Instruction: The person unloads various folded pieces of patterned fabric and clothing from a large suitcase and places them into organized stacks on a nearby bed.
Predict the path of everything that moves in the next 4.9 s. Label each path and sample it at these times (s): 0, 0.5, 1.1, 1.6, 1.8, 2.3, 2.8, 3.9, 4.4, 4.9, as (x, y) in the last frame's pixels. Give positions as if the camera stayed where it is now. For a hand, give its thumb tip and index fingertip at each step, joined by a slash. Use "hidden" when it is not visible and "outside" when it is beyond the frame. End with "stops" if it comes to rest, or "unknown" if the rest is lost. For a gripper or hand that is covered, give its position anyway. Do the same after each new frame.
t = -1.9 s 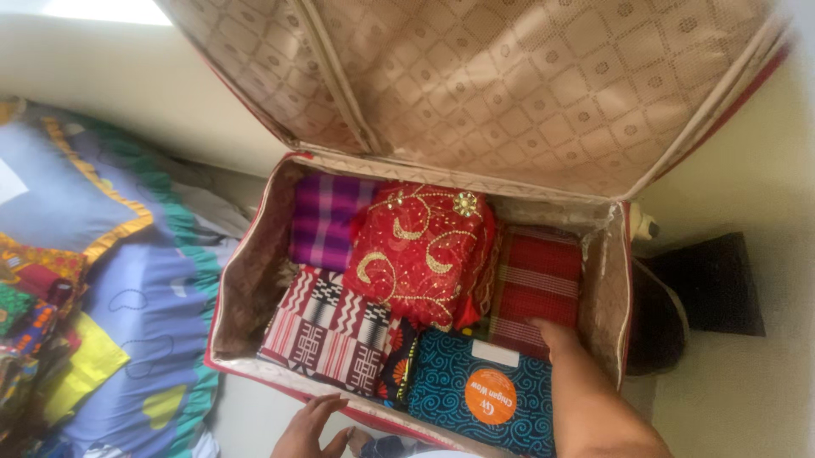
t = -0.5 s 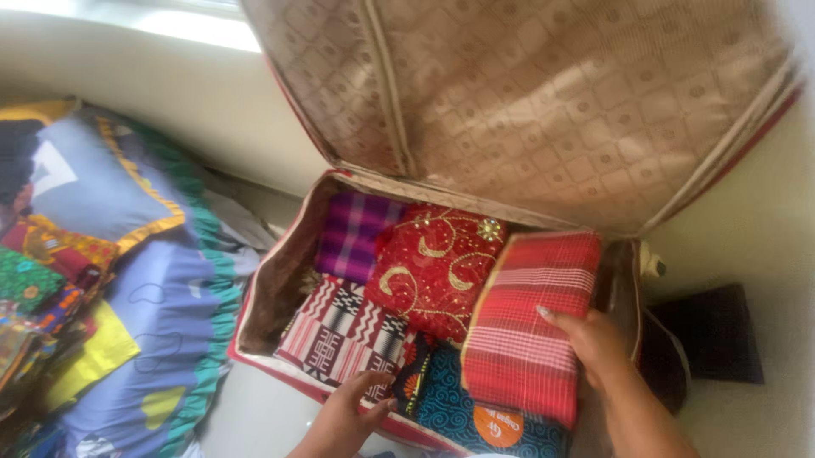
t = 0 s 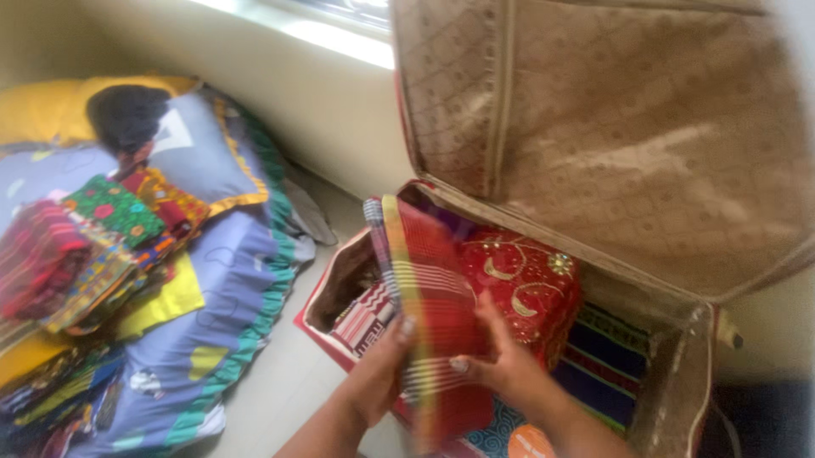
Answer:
folded red plaid cloth with yellow edge: (430, 318) (331, 335) (197, 379) (36, 456) outside (66, 383) (58, 232) (30, 238) (30, 238) hidden
left hand: (407, 325)/(433, 319) (364, 353)/(323, 319) (145, 401)/(183, 385) outside/(104, 428) outside/(84, 454) (108, 403)/(130, 389) (95, 286)/(96, 294) (150, 372)/(162, 363) (212, 387)/(228, 378) (443, 388)/(446, 380)
right hand: (452, 359)/(484, 294) (374, 358)/(360, 351) (306, 327)/(293, 330) outside outside (147, 377)/(163, 355) (146, 248)/(159, 233) (214, 321)/(229, 279) (334, 369)/(367, 332) (512, 424)/(533, 398)

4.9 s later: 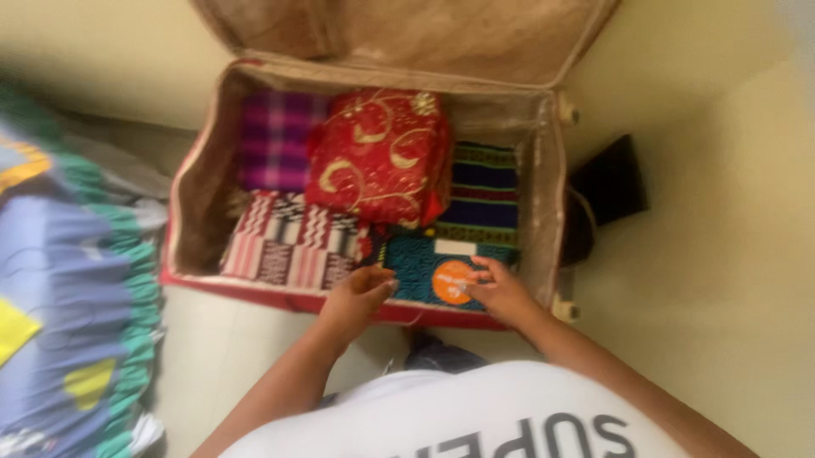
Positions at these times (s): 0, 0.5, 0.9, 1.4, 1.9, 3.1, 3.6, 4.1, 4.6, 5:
red fabric with gold embroidery: (379, 155) (379, 155) (379, 155) (409, 152) (399, 166) (404, 162) (397, 186) stops
left hand: (394, 284)/(393, 276) (379, 266)/(381, 259) (306, 336)/(308, 323) (324, 332)/(322, 325) (288, 328)/(293, 316) (329, 281)/(338, 282) (329, 235)/(356, 247) (329, 209)/(361, 205) (364, 183)/(392, 184) (363, 201)/(391, 202)
right hand: (464, 288)/(473, 258) (451, 230)/(456, 225) (420, 177)/(435, 175) (399, 200)/(427, 170) (418, 208)/(435, 202) (423, 199)/(431, 203) (418, 222)/(439, 246) (424, 219)/(427, 236) (424, 216)/(427, 231) (418, 247)/(437, 236)

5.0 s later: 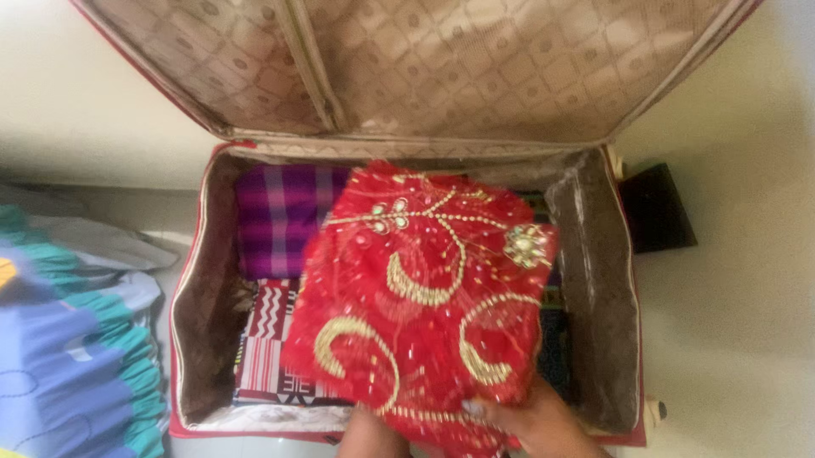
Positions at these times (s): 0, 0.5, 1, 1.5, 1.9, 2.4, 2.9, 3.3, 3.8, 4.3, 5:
red fabric with gold embroidery: (423, 303) (407, 344) (362, 342) (337, 345) (348, 354) (378, 332) (296, 418) outside outside outside outside
left hand: (375, 298)/(408, 284) (348, 346)/(383, 325) (320, 375)/(359, 347) (269, 352)/(311, 315) (261, 354)/(303, 318) (263, 359)/(305, 325) (237, 426)/(286, 378) outside outside outside outside
right hand: (475, 398)/(485, 346) (509, 436)/(527, 330) outside/(330, 432) (411, 333)/(390, 305) (429, 305)/(402, 288) (508, 303)/(490, 265) (396, 352)/(386, 313) (384, 362)/(374, 353) (296, 409)/(301, 367) outside outside

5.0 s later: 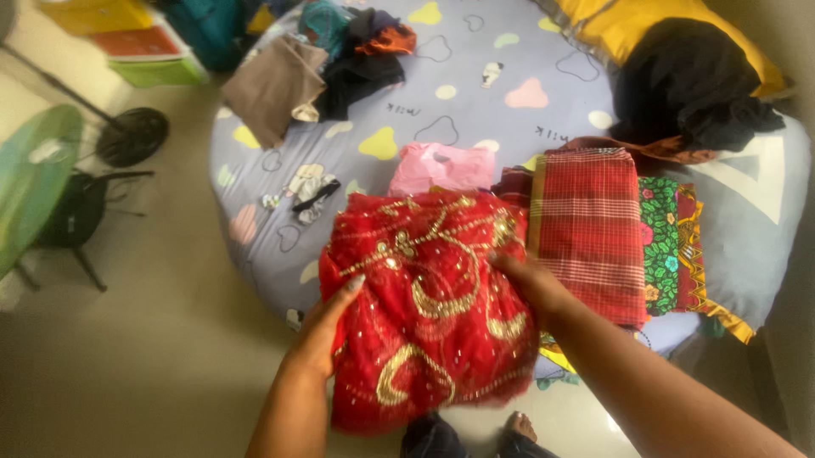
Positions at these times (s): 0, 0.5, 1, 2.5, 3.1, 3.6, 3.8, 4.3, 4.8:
red fabric with gold embroidery: (430, 305) (450, 256) (440, 244) hidden hidden hidden hidden hidden hidden
left hand: (357, 282)/(363, 274) (452, 296)/(393, 270) (457, 289)/(445, 247) outside outside outside outside outside outside
right hand: (493, 257)/(479, 249) (474, 297)/(485, 256) (467, 299)/(477, 257) outside outside outside outside outside outside

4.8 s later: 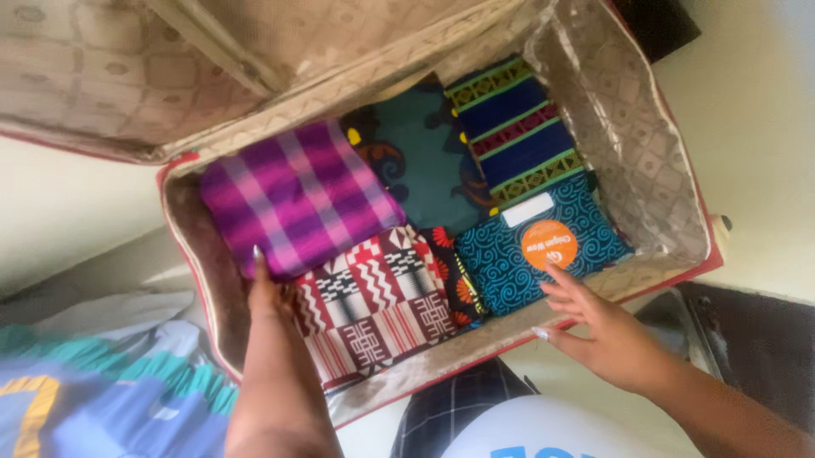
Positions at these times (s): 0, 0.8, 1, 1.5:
purple and pink plaid cloth: (299, 197) (513, 206) (609, 234) (792, 355)
left hand: (258, 252)/(275, 260) (483, 305)/(472, 289) (591, 361)/(586, 343) outside
right hand: (550, 337)/(548, 260) (574, 251)/(536, 244) (640, 237)/(575, 239) (773, 306)/(705, 238)

